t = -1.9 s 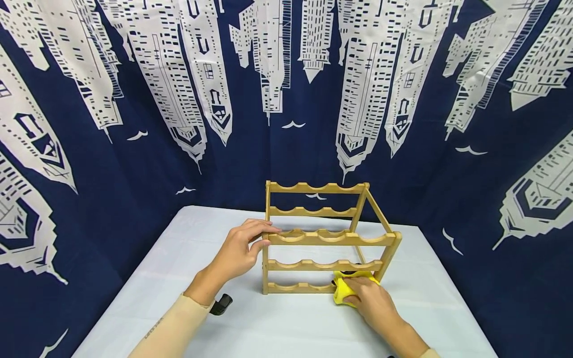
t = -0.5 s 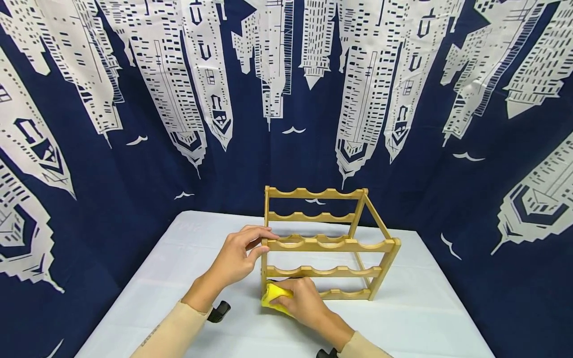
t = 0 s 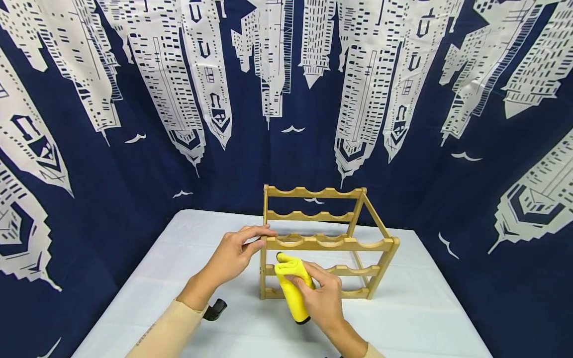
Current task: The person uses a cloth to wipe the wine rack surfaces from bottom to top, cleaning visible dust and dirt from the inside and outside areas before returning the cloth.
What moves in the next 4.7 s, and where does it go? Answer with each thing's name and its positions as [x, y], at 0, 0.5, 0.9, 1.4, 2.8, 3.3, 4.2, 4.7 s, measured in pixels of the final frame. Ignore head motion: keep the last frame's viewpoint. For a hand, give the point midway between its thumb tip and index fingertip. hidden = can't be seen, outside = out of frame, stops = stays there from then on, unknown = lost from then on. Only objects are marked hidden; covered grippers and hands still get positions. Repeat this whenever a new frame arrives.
yellow cleaning cloth: [293, 285] [270, 276] [272, 279] [272, 275] [303, 269] [328, 271] [358, 271] [334, 267]
right hand: [294, 269] [270, 260] [273, 266] [272, 266] [308, 270] [336, 274] [367, 271] [339, 269]

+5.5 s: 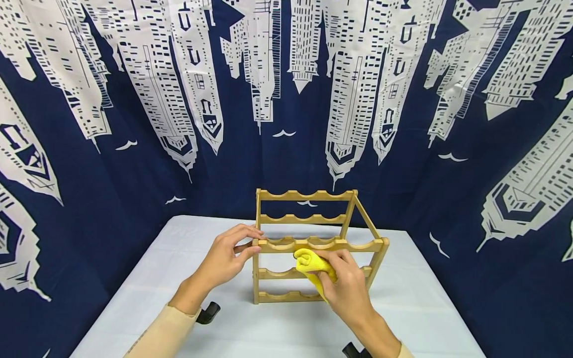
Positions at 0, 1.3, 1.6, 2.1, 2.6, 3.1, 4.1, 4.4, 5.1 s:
yellow cleaning cloth: [313, 268] [273, 248] [282, 247] [303, 247] [312, 248] [325, 248] [360, 248] [373, 246] [410, 267]
left hand: [269, 246] [259, 243] [260, 243] [261, 245] [261, 245] [261, 245] [261, 245] [261, 245] [306, 242]
right hand: [321, 262] [273, 248] [284, 251] [306, 245] [315, 249] [329, 249] [362, 251] [380, 247] [421, 252]

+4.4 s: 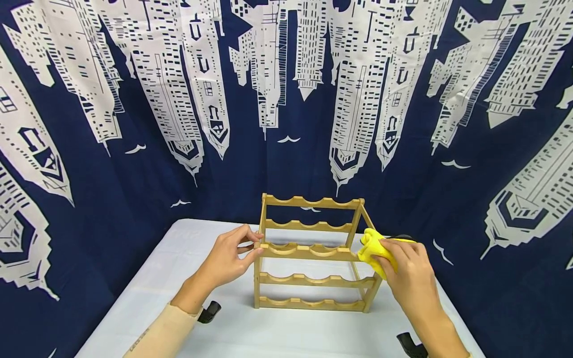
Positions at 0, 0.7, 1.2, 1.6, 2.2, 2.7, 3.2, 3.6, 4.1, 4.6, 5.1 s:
yellow cleaning cloth: [377, 251] [413, 273] [407, 279] [390, 281] [366, 319] [366, 331] [390, 321] [392, 304] [385, 287] [371, 270] [332, 246]
wooden wine rack: [317, 251] [320, 251] [317, 250] [311, 250] [306, 249] [306, 251] [304, 251] [297, 252] [292, 251] [284, 249] [286, 250]
left hand: [266, 248] [310, 245] [377, 254] [369, 258] [360, 259] [376, 263] [373, 270] [357, 273] [326, 279] [289, 276] [278, 272]
right hand: [383, 251] [424, 258] [416, 264] [397, 266] [369, 303] [367, 315] [391, 306] [397, 291] [394, 279] [381, 265] [339, 250]

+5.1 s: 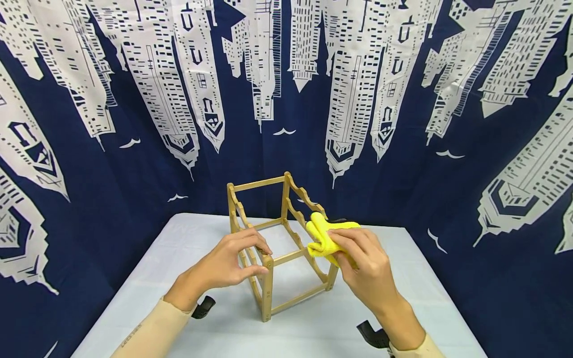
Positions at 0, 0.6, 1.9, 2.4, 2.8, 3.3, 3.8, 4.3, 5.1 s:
yellow cleaning cloth: [328, 238] [279, 258] [297, 249] [295, 280] [282, 309] [303, 291] [307, 291] [286, 305] [341, 296]
right hand: [334, 241] [280, 263] [288, 262] [295, 293] [280, 302] [305, 297] [308, 293] [282, 306] [344, 284]

